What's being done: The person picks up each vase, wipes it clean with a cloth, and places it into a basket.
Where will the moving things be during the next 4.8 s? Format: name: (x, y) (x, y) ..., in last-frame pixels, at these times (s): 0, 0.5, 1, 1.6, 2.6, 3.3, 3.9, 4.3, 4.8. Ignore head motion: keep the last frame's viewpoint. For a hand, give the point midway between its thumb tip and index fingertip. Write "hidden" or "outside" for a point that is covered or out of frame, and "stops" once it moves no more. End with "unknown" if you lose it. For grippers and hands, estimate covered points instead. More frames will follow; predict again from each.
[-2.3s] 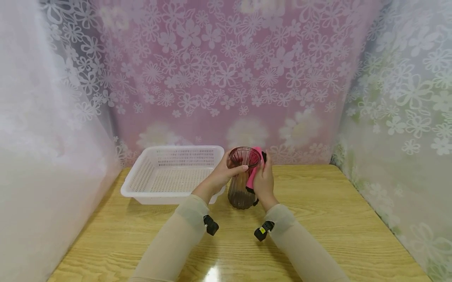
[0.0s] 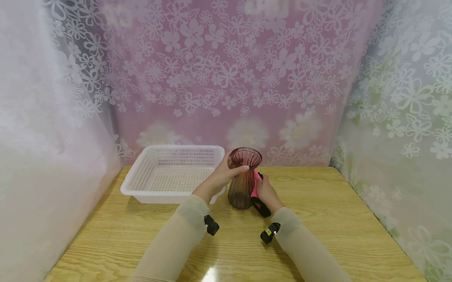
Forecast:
pink cloth with black trim: (258, 192) (259, 195) (263, 191) (267, 182) (271, 168) (269, 159) (264, 159) (262, 161) (261, 164)
right hand: (265, 174) (265, 177) (271, 174) (276, 163) (282, 147) (288, 144) (282, 149) (281, 151) (278, 153)

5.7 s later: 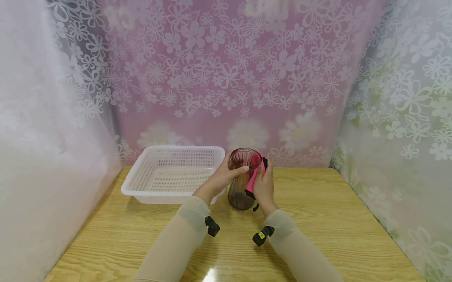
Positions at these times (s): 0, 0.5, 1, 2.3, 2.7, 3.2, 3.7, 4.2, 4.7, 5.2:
pink cloth with black trim: (255, 175) (254, 181) (254, 187) (259, 196) (263, 197) (266, 189) (271, 179) (272, 171) (272, 161) (269, 159)
right hand: (269, 160) (267, 163) (265, 169) (265, 179) (266, 179) (272, 171) (278, 161) (282, 151) (289, 143) (288, 148)

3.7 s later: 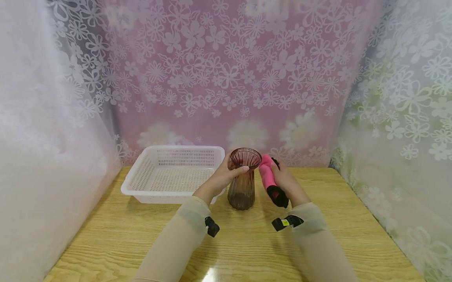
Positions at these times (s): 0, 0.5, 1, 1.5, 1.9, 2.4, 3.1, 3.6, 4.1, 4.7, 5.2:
pink cloth with black trim: (270, 179) (272, 171) (272, 161) (269, 159) (264, 161) (262, 163) (259, 168) (256, 174) (254, 179) (254, 186) (255, 190)
right hand: (278, 161) (282, 151) (289, 143) (288, 148) (283, 151) (279, 152) (273, 156) (271, 159) (270, 163) (268, 169) (268, 174)

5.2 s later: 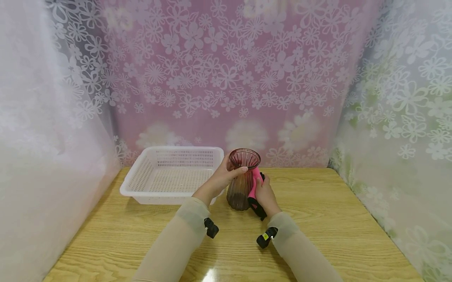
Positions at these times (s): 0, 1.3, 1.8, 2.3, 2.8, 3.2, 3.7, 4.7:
pink cloth with black trim: (254, 190) (262, 191) (268, 184) (271, 177) (273, 173) (273, 172) (271, 169) (263, 164)
right hand: (267, 174) (272, 175) (278, 166) (283, 158) (288, 153) (289, 153) (286, 151) (282, 152)

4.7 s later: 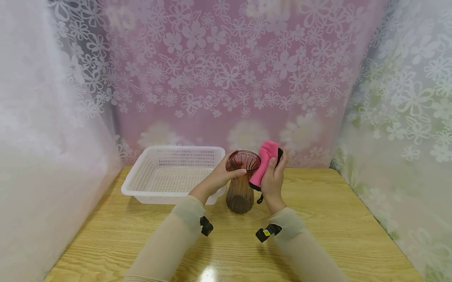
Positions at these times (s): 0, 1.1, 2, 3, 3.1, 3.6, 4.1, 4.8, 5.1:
pink cloth with black trim: (265, 164) (260, 166) (256, 172) (253, 183) (253, 184) (255, 192) (257, 197) (263, 193) (267, 188)
right hand: (284, 153) (276, 152) (267, 155) (263, 163) (264, 164) (263, 172) (263, 178) (272, 175) (276, 169)

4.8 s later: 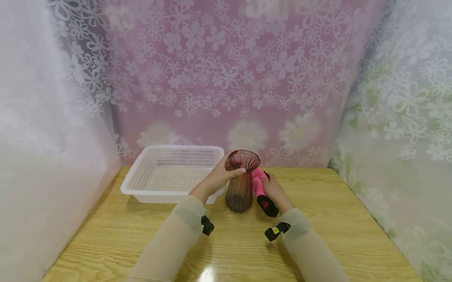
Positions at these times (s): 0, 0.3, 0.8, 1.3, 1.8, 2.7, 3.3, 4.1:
pink cloth with black trim: (262, 192) (265, 187) (269, 176) (271, 167) (267, 166) (259, 165) (255, 171) (252, 181)
right hand: (271, 174) (275, 168) (281, 155) (286, 148) (284, 152) (276, 155) (270, 157) (263, 162)

